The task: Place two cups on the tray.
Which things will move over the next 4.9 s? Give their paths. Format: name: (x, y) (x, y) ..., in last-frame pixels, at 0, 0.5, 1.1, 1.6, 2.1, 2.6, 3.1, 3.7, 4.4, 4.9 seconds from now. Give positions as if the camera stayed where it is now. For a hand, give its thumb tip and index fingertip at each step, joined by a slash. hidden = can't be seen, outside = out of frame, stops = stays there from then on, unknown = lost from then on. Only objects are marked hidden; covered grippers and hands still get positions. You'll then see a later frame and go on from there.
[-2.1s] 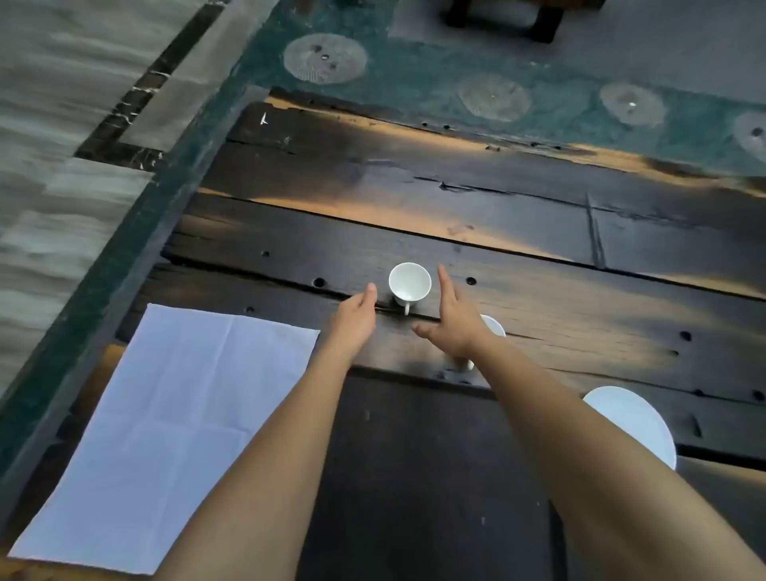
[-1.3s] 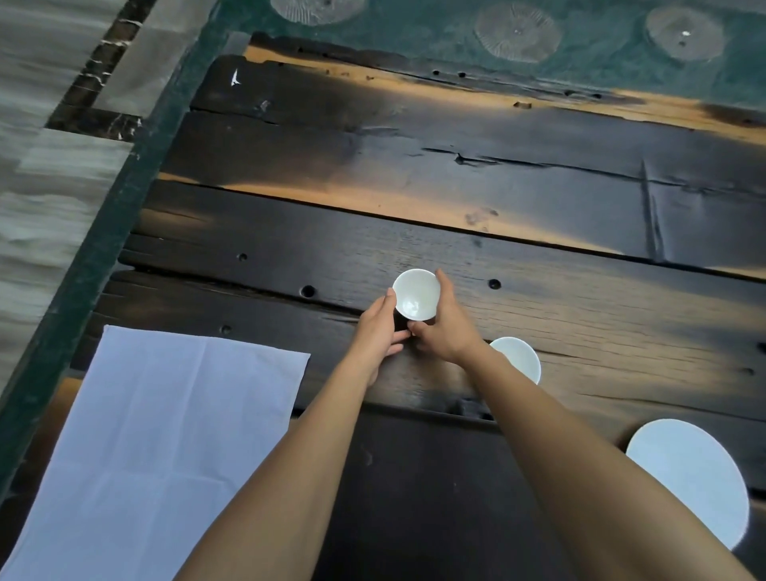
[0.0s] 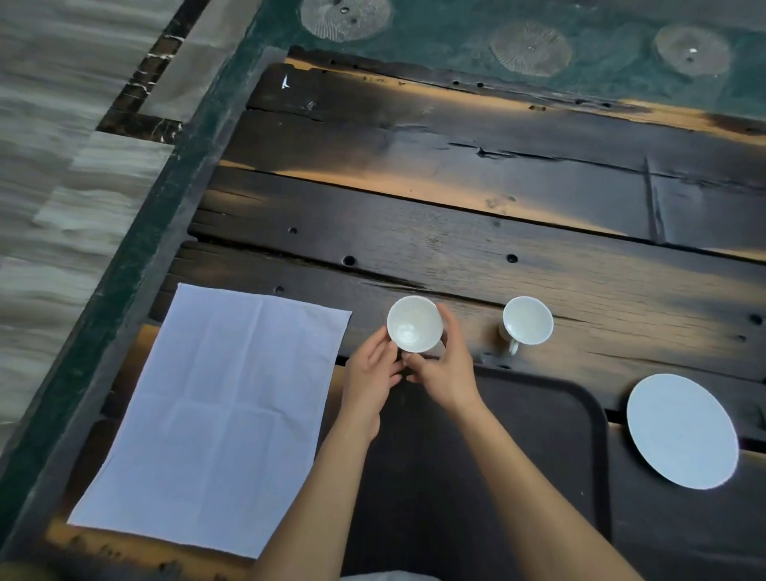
white cup with handle: (414, 325) (404, 377) (394, 395) stops
left hand: (396, 341)/(392, 321) (386, 390)/(382, 372) (376, 409)/(370, 393) (376, 406)/(370, 387) (376, 413)/(370, 393) (381, 431)/(375, 412) (408, 462)/(404, 446) (500, 377)/(496, 365) (511, 323)/(505, 313) (511, 322)/(517, 316)
right hand: (408, 355)/(432, 307) (395, 409)/(419, 356) (384, 426)/(406, 377) (385, 424)/(405, 374) (385, 434)/(405, 378) (383, 449)/(416, 384) (428, 473)/(457, 409) (544, 397)/(574, 352) (515, 350)/(545, 308) (515, 345)/(543, 311)

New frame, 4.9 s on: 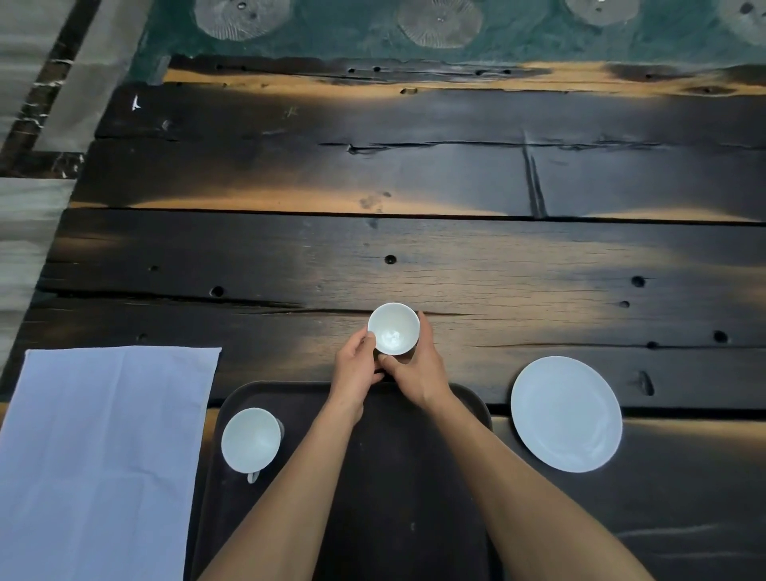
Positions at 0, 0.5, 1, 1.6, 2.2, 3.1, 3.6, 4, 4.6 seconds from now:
white cup with handle: (394, 328) (410, 339) (413, 404) (409, 465) (430, 444) (429, 433) stops
left hand: (373, 336)/(382, 326) (389, 353)/(396, 342) (392, 428)/(388, 402) (399, 505)/(385, 459) (428, 494)/(417, 443) (417, 471)/(412, 429) (418, 476)/(410, 431) (422, 479)/(410, 432) (439, 508)/(451, 510)
right hand: (381, 358)/(413, 315) (407, 375)/(423, 323) (410, 452)/(429, 386) (402, 517)/(425, 446) (418, 483)/(444, 423) (425, 479)/(445, 413) (428, 477)/(455, 412) (434, 476)/(457, 412) (501, 482)/(493, 442)

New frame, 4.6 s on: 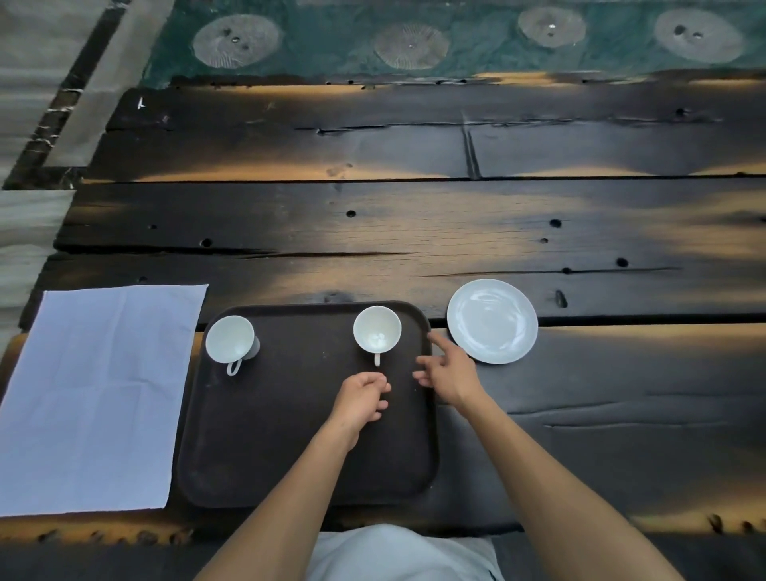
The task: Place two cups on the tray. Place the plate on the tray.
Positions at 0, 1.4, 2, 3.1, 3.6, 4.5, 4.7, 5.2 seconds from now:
small white plate: (492, 321) (491, 323) (472, 392) (374, 435) (375, 434) (378, 428) stops
left hand: (379, 379)/(389, 379) (459, 329)/(458, 324) (437, 404)/(429, 399) (324, 450)/(333, 423) (330, 460)/(330, 426) (287, 496)/(288, 477) (241, 506)/(244, 492) (85, 545)/(96, 524)
right hand: (432, 362)/(428, 337) (534, 314)/(524, 311) (509, 364)/(513, 373) (432, 438)/(424, 447) (431, 438)/(431, 447) (390, 456)/(396, 451) (347, 461)/(356, 455) (207, 469)/(218, 454)

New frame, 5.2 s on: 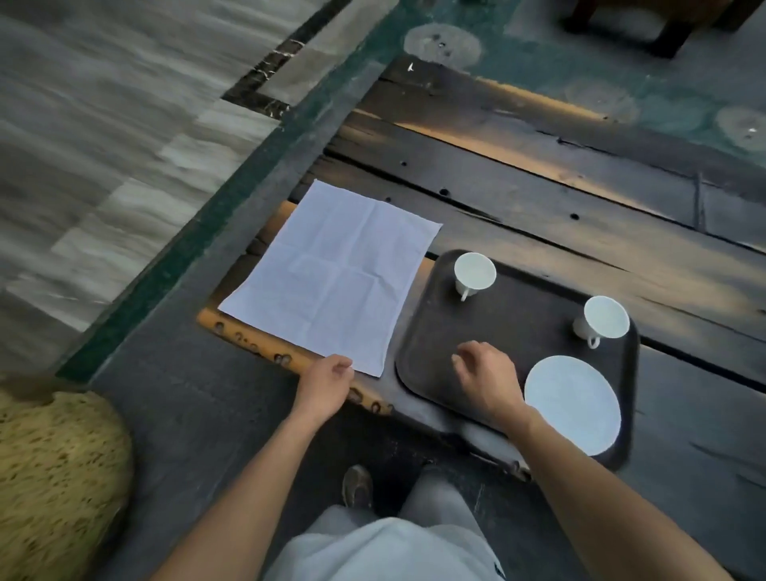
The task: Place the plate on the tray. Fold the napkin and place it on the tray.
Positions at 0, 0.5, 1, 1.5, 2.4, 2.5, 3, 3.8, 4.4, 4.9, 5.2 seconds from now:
white cloth napkin: (336, 271) (336, 271) (342, 277) (336, 279) (337, 255) (341, 253) (348, 262) (347, 250) (325, 261) (328, 276) (329, 280)
left hand: (347, 370)/(350, 360) (298, 342)/(293, 338) (277, 325)/(268, 329) (271, 322)/(267, 321) (269, 210)/(270, 205) (277, 203)/(278, 198) (300, 175)/(297, 168) (295, 154)/(295, 152) (229, 232)/(242, 230) (228, 265)/(236, 267) (226, 276)/(233, 271)
right hand: (456, 357)/(459, 352) (394, 258)/(397, 253) (379, 200)/(387, 197) (373, 205)/(386, 208) (410, 260)/(416, 264) (410, 264)/(418, 271) (425, 228)/(437, 212) (438, 202)/(438, 200) (389, 289)/(393, 294) (391, 322)/(393, 325) (393, 335)/(393, 333)

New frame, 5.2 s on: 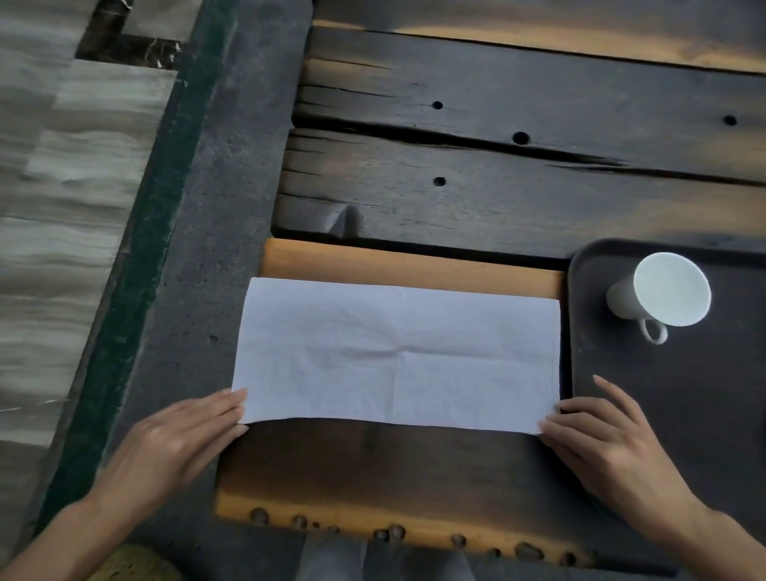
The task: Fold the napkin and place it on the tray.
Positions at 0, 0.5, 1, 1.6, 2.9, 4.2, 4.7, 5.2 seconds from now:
white cloth napkin: (399, 355) (397, 354) (397, 354) (397, 354) (396, 354) (414, 301) (417, 295) (417, 294)
left hand: (237, 436)/(242, 412) (279, 414)/(273, 380) (378, 347)/(364, 295) (314, 319)/(297, 278) (246, 387)/(232, 392) (375, 155)/(373, 151) (379, 183)/(365, 152) (354, 288)/(339, 265)
right hand: (556, 434)/(549, 425) (519, 419)/(521, 396) (437, 334)/(459, 291) (462, 325)/(487, 287) (463, 302)/(476, 286) (470, 390)/(483, 401) (474, 385)/(484, 384) (473, 308)/(484, 291)

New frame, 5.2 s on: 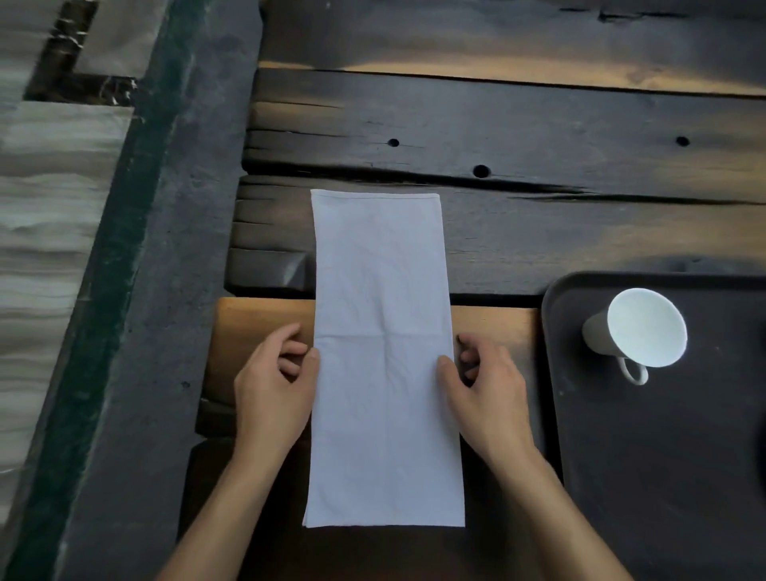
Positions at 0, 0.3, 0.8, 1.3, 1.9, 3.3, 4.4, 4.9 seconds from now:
white cloth napkin: (384, 347) (384, 346) (382, 346) (381, 349) (380, 353) (414, 519) (388, 332) (400, 335)
left hand: (315, 349)/(298, 323) (330, 336)/(322, 338) (334, 334)/(309, 286) (328, 347)/(327, 313) (308, 322)/(312, 302) (311, 393)/(323, 386) (369, 310)/(355, 269) (391, 278)/(389, 253)
right hand: (444, 360)/(455, 339) (443, 333)/(450, 334) (446, 327)/(462, 315) (437, 346)/(435, 320) (457, 319)/(451, 301) (518, 398)/(517, 399) (406, 311)/(438, 267) (435, 408)/(468, 380)

